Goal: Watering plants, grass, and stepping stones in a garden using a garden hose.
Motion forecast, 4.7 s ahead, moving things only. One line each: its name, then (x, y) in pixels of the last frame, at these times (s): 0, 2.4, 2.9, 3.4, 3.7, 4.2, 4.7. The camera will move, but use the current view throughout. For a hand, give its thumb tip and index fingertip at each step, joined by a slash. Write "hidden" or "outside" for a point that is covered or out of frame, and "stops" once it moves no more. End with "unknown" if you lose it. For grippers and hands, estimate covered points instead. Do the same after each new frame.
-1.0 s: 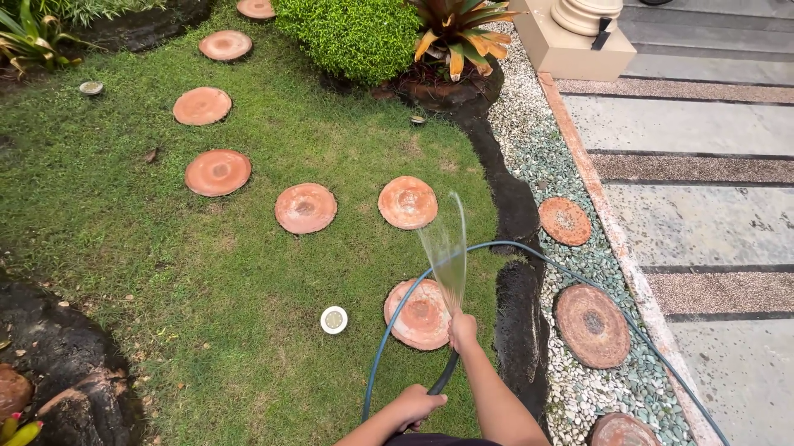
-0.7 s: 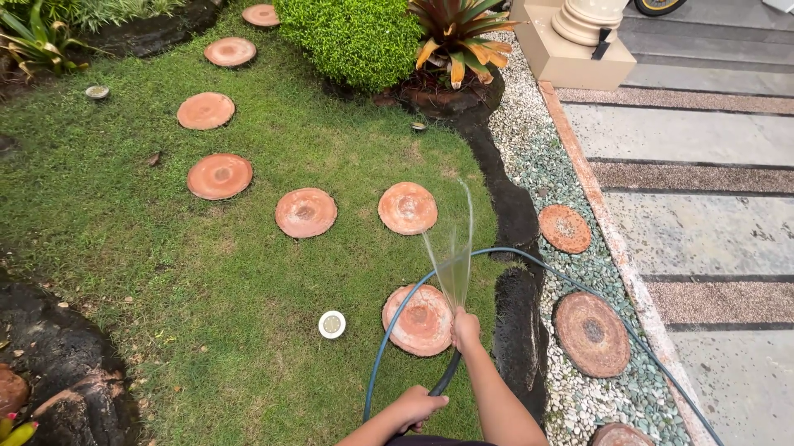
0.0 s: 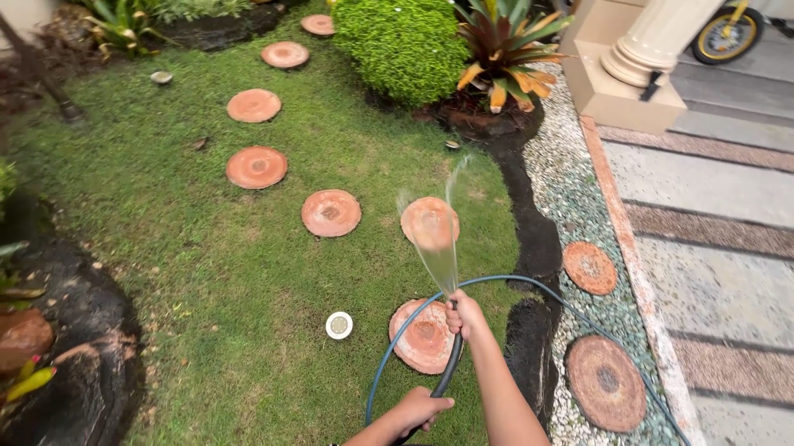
blue garden hose: (454, 356) outside outside outside outside outside outside
left hand: (453, 402)/(439, 408) outside unknown
right hand: (451, 295)/(453, 305) outside outside outside outside outside outside

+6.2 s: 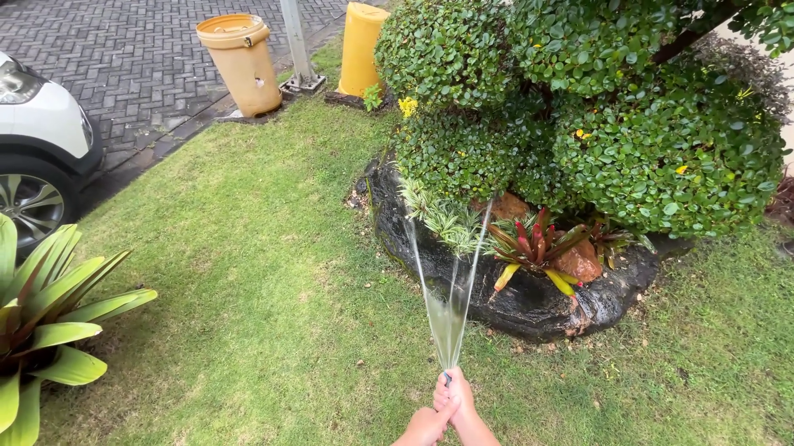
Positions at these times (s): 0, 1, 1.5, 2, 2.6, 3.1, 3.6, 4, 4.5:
blue garden hose: (447, 382) (444, 377) (448, 380) (449, 389) (474, 403) (522, 402) (564, 423) (563, 423) (530, 397)
left hand: (457, 397)/(449, 431) (455, 393)/(438, 428) (456, 391)/(443, 430) (448, 378)/(450, 419) (477, 402)/outside (539, 412)/(529, 425) (594, 444)/(582, 434) (588, 444)/(574, 430) (552, 405)/(540, 404)
right hand: (446, 368)/(442, 381) (443, 362)/(440, 375) (451, 365)/(444, 376) (449, 357)/(444, 370) (478, 389)/(472, 399) (538, 362)/(533, 369) (584, 372)/(579, 385) (583, 369)/(578, 383) (536, 341)/(534, 357)

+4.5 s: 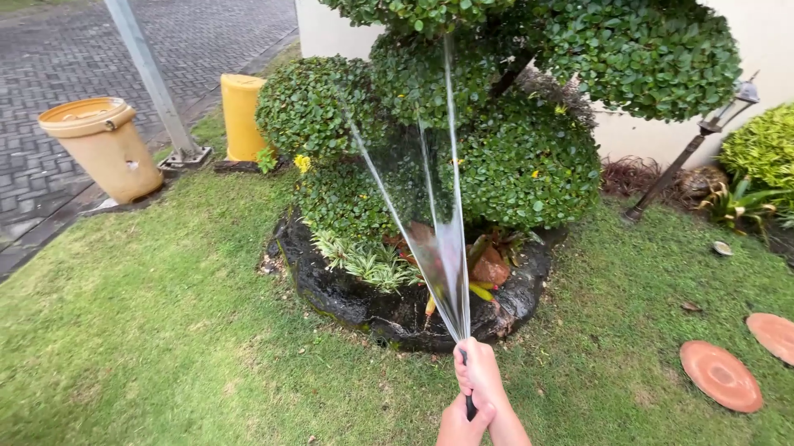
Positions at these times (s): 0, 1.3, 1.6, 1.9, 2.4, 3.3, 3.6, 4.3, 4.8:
blue garden hose: (470, 404) (416, 408) (414, 410) (407, 413) (390, 413) (368, 434) (366, 439) (361, 438) (360, 431)
left hand: (492, 404)/(483, 408) (435, 397)/(425, 425) (434, 401)/(423, 427) (427, 402)/(419, 427) (409, 398)/(403, 425) (376, 409)/(390, 438) (374, 414)/(390, 437) (369, 420)/(387, 439) (359, 421)/(385, 436)
right hand: (460, 348)/(461, 364) (409, 356)/(410, 370) (410, 359)/(410, 372) (394, 361)/(398, 377) (372, 364)/(376, 379) (332, 406)/(343, 418) (330, 410)/(340, 425) (327, 410)/(337, 425) (328, 400)/(334, 418)

